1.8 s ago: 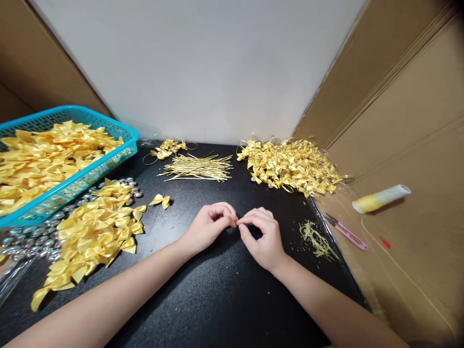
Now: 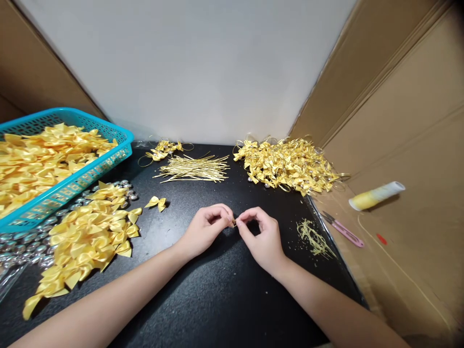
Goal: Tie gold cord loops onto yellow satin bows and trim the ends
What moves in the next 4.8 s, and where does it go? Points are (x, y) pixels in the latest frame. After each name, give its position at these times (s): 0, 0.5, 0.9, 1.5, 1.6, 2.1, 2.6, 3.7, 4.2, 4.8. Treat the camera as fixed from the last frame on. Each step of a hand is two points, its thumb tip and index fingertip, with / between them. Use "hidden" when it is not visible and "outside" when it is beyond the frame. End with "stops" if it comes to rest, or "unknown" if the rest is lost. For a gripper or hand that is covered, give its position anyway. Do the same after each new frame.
thin gold cord: (235, 221) (235, 222) (235, 222) (237, 221) (237, 221) (236, 222) (237, 221) (235, 212) (242, 215) (239, 216)
left hand: (234, 218)/(228, 232) (234, 218)/(228, 232) (234, 219)/(229, 232) (234, 218)/(231, 232) (234, 217)/(232, 231) (233, 220)/(229, 235) (234, 217)/(231, 229) (230, 223)/(229, 226) (243, 221)/(242, 229) (238, 216)/(241, 210)
right hand: (240, 221)/(240, 223) (242, 224)/(240, 229) (241, 224)/(239, 230) (244, 222)/(243, 226) (244, 222)/(243, 226) (242, 222)/(242, 225) (244, 222)/(244, 224) (249, 212)/(248, 218) (249, 212)/(248, 217) (245, 222)/(243, 227)

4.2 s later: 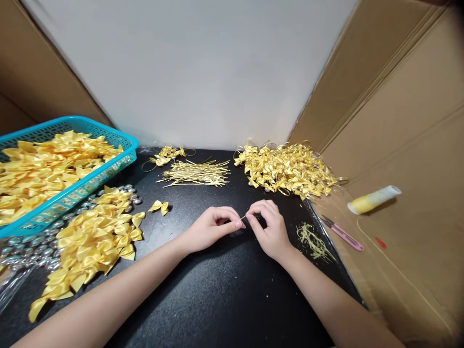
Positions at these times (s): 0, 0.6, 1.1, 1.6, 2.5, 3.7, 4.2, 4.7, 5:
thin gold cord: (243, 218) (240, 220) (240, 211) (245, 223) (238, 225) (237, 228) (237, 227) (237, 223) (238, 222)
left hand: (244, 224)/(243, 232) (239, 219)/(241, 214) (242, 227)/(241, 231) (240, 226)/(237, 232) (234, 231)/(235, 238) (238, 233)/(233, 243) (237, 233)/(235, 242) (237, 227)/(235, 236) (238, 230)/(237, 239)
right hand: (249, 215)/(248, 221) (246, 225)/(244, 230) (251, 214)/(252, 216) (240, 225)/(242, 226) (241, 224)/(242, 230) (240, 226)/(241, 232) (242, 223)/(243, 230) stops

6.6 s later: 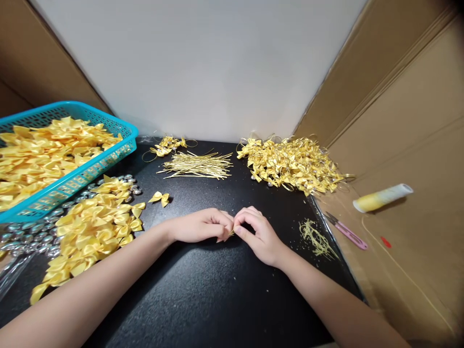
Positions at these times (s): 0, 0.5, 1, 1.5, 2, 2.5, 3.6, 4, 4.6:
thin gold cord: (233, 232) (234, 225) (237, 223) (237, 228) (238, 225) (236, 221) (237, 227) (231, 229) (231, 234)
left hand: (228, 237)/(216, 244) (228, 230)/(220, 239) (236, 231)/(230, 240) (236, 233)/(240, 223) (235, 236)/(240, 222) (232, 234)/(238, 218) (230, 243)/(237, 231) (216, 246)/(222, 245) (224, 234)/(220, 240)
right hand: (234, 226)/(237, 234) (237, 230)/(242, 230) (239, 225)/(241, 229) (240, 223)/(246, 225) (245, 222)/(252, 223) (248, 220)/(253, 221) (251, 215)/(256, 216) (243, 228)/(247, 229) (230, 233)/(229, 234)

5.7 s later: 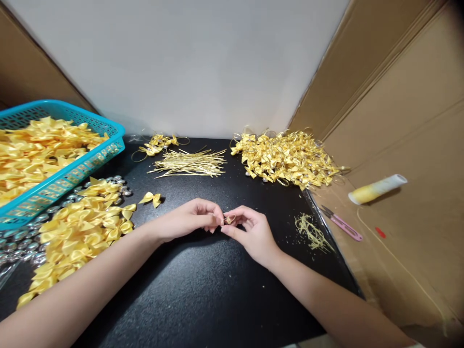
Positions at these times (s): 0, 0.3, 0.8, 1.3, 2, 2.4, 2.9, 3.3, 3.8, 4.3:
thin gold cord: (228, 220) (225, 221) (228, 216) (228, 219) (228, 217) (228, 217) (226, 217) (224, 214) (222, 208) (226, 216)
left hand: (222, 224)/(218, 230) (222, 224)/(218, 230) (220, 220)/(218, 226) (222, 223)/(220, 228) (221, 218)/(218, 224) (221, 217)/(218, 224) (220, 213)/(214, 221) (218, 208)/(213, 215) (218, 208)/(214, 216) (222, 217)/(218, 224)
right hand: (220, 230)/(225, 221) (222, 227)/(227, 230) (232, 230)/(234, 226) (227, 227)/(229, 226) (229, 225)/(231, 216) (232, 223)/(231, 220) (224, 226)/(223, 229) (223, 231)/(222, 233) (230, 227)/(232, 227) (227, 219)/(227, 226)

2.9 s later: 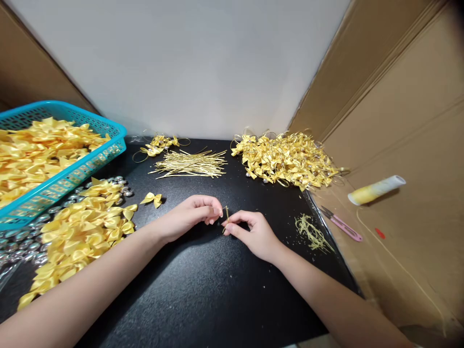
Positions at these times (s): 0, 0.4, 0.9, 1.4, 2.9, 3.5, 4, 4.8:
thin gold cord: (227, 217) (225, 215) (223, 208) (227, 216) stops
right hand: (225, 227)/(223, 230) (224, 231)/(223, 233) (231, 228)/(233, 227) (228, 219)/(228, 226) (232, 221)/(229, 228) (226, 228)/(235, 220) (236, 224)/(240, 219) (235, 224)/(237, 222)

